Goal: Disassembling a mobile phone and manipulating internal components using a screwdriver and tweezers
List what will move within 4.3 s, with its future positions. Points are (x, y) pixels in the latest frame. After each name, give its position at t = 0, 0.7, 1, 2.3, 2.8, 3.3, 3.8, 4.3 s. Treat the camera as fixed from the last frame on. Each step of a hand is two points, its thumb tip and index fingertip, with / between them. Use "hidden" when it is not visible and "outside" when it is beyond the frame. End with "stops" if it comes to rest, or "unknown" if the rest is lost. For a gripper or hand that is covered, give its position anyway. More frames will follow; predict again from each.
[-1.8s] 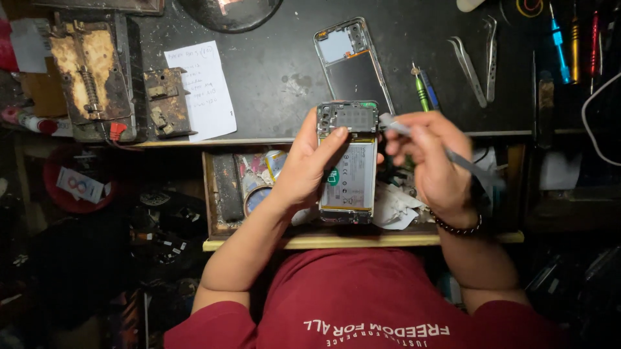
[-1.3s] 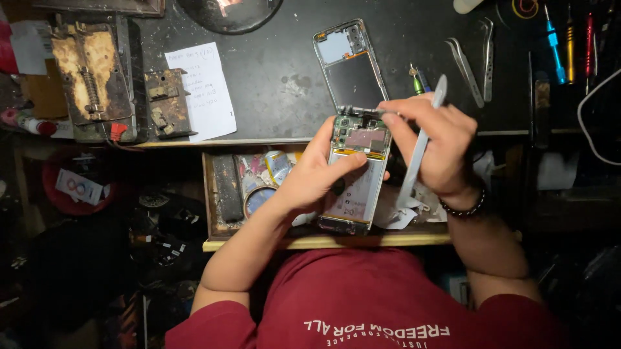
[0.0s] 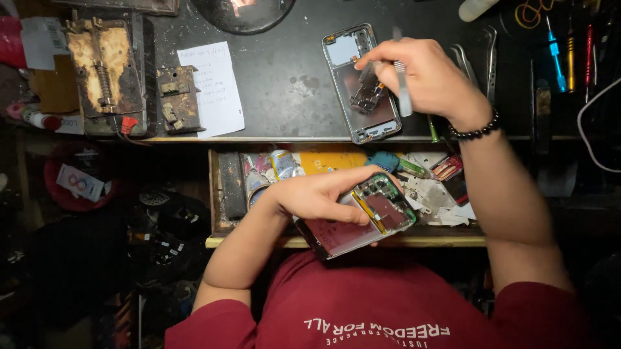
opened phone with exposed battery: (357, 217) (347, 157) (354, 152) (357, 143) (356, 144) (355, 145) (347, 154) (353, 142)
flat silver metal pry tool: (403, 89) (457, 87) (566, 101) (506, 90) (511, 88) (508, 87) (510, 79) (511, 81)
black motherboard cover plate: (368, 91) (359, 77) stops
left hand: (369, 221)/(398, 188) (349, 149)/(354, 107) (354, 143)/(359, 111) (357, 135)/(363, 116) (355, 136)/(360, 119) (352, 136)/(362, 118) (338, 141)/(351, 123) (344, 134)/(346, 112)
right hand: (378, 66)/(361, 70) (415, 39)/(394, 7) (520, 61)/(477, 79) (510, 107)/(509, 96) (512, 106)/(514, 100) (511, 103)/(511, 100) (514, 90)/(513, 85) (505, 96)/(497, 93)

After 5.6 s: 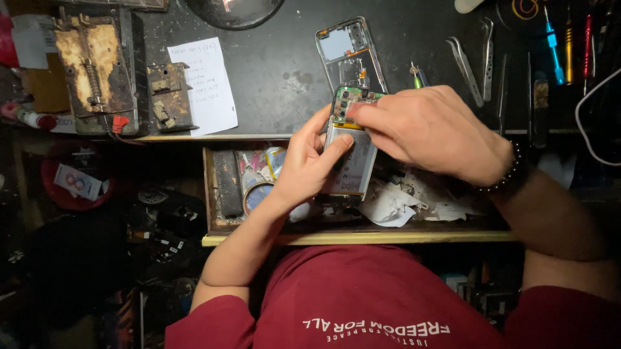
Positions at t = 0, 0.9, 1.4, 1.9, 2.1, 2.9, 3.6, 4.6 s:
green screwdriver: (417, 81) (417, 81) (417, 81) (417, 81) (417, 81) (423, 92) (435, 94) (423, 93)
left hand: (350, 136)/(353, 104) (357, 142)/(361, 111) (349, 135)/(354, 106) (345, 131)/(352, 104) (344, 127)/(353, 100) (317, 105)/(369, 110) stops
right hand: (364, 134)/(357, 115) (370, 139)/(380, 131) (377, 129)/(359, 111) (517, 52)/(514, 53) (492, 71)/(492, 71) (421, 110)/(434, 109) (439, 98)/(444, 102) (425, 98)/(429, 95)

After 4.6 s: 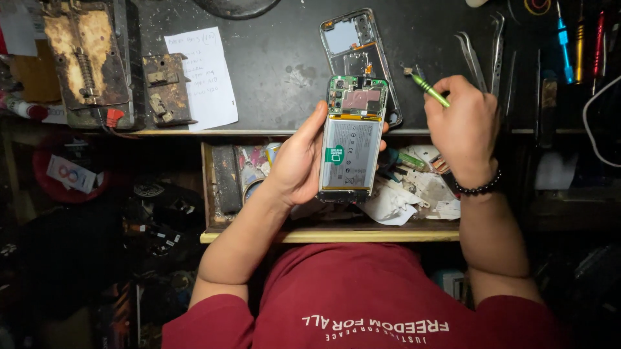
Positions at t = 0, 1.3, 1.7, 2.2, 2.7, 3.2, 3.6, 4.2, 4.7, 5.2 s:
green screwdriver: (433, 93) (400, 119) (398, 118) (419, 106) (410, 108) (414, 113) (417, 122) (418, 133) (420, 119) (398, 113)
left hand: (324, 103)/(377, 113) (330, 106)/(379, 121) (330, 106)/(378, 120) (335, 114)/(347, 86) (344, 123)/(351, 114) (344, 124)/(348, 122) (346, 125)/(348, 123) (348, 128)/(353, 127) (340, 131)/(328, 87) (339, 123)/(361, 107)
right hand: (431, 97)/(436, 94) (413, 120)/(404, 113) (411, 118)/(402, 111) (440, 100)/(421, 99) (435, 96)/(410, 104) (434, 105)/(414, 109) (438, 115)/(420, 121) (435, 125)/(427, 131) (441, 112)/(424, 117) (420, 107)/(403, 106)

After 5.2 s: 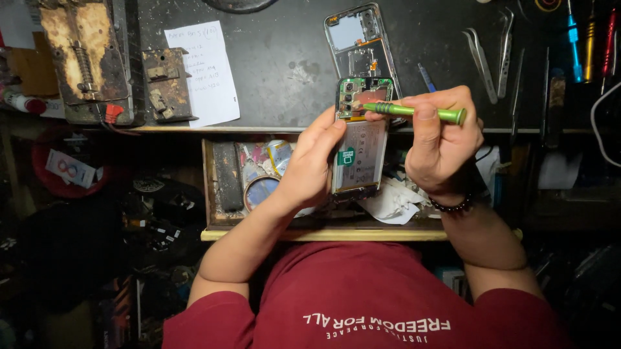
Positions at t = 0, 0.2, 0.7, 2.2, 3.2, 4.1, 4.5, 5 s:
opened phone with exposed battery: (361, 139) (361, 139) (359, 139) (359, 140) (355, 136) (345, 129) stops
green screwdriver: (409, 111) (409, 112) (400, 115) (404, 105) (428, 97) (410, 135) (418, 140) (433, 136)
left hand: (343, 120)/(366, 103) (345, 121)/(367, 106) (346, 121)/(366, 110) (347, 122)/(367, 109) (336, 120)/(328, 79) (343, 119)/(347, 114) (348, 124)/(351, 116) (351, 124)/(354, 119)
right hand: (429, 105)/(410, 104) (430, 105)/(414, 104) (393, 112)/(406, 104) (389, 107)/(405, 91) (411, 89)/(414, 85) (404, 134)/(404, 127) (408, 134)/(409, 131) (424, 136)/(428, 131)

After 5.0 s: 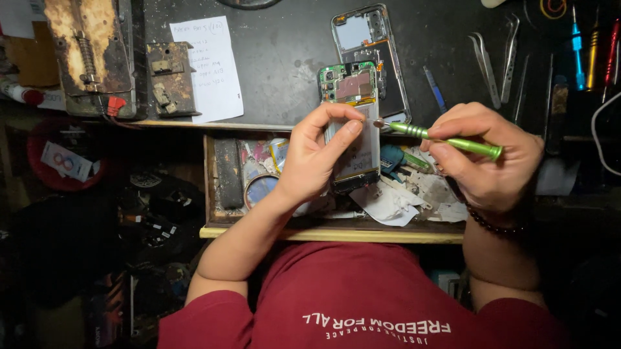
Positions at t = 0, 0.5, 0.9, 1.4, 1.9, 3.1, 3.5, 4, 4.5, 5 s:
opened phone with exposed battery: (353, 128) (354, 128) (353, 125) (354, 127) (358, 136) stops
green screwdriver: (439, 138) (438, 133) (440, 132) (445, 124) (419, 110) (397, 109) (392, 107) (391, 100) (394, 97) (395, 90)
left hand: (356, 124)/(360, 118) (359, 126)/(363, 121) (362, 128)/(366, 122) (359, 127)/(339, 73) (338, 110)/(356, 110) (343, 112)/(364, 97) (344, 114)/(366, 103) stops
right hand: (429, 138)/(434, 133) (438, 131)/(437, 127) (440, 129)/(435, 128) (450, 118)/(448, 119) (428, 104)/(412, 102) (405, 99)/(394, 101) (382, 102)/(386, 94) (370, 97)/(399, 92) (368, 93)/(398, 96) (373, 91)/(406, 85)

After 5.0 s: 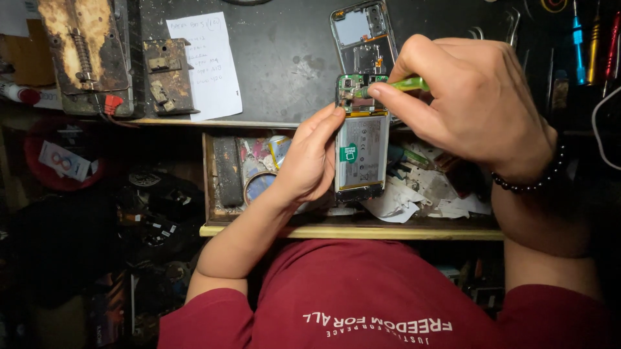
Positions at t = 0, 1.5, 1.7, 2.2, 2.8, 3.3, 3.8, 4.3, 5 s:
green screwdriver: (398, 86) (393, 84) (396, 83) (394, 81) (393, 83) (393, 81) (390, 81) (386, 79) (387, 84)
right hand: (376, 87)/(409, 81) (366, 89)/(405, 79) (377, 92)/(402, 73) (380, 92)/(405, 70) (374, 88)/(406, 75) (367, 83)/(403, 74) (357, 88)/(390, 74) (355, 87)/(378, 80) (363, 91)/(397, 75)

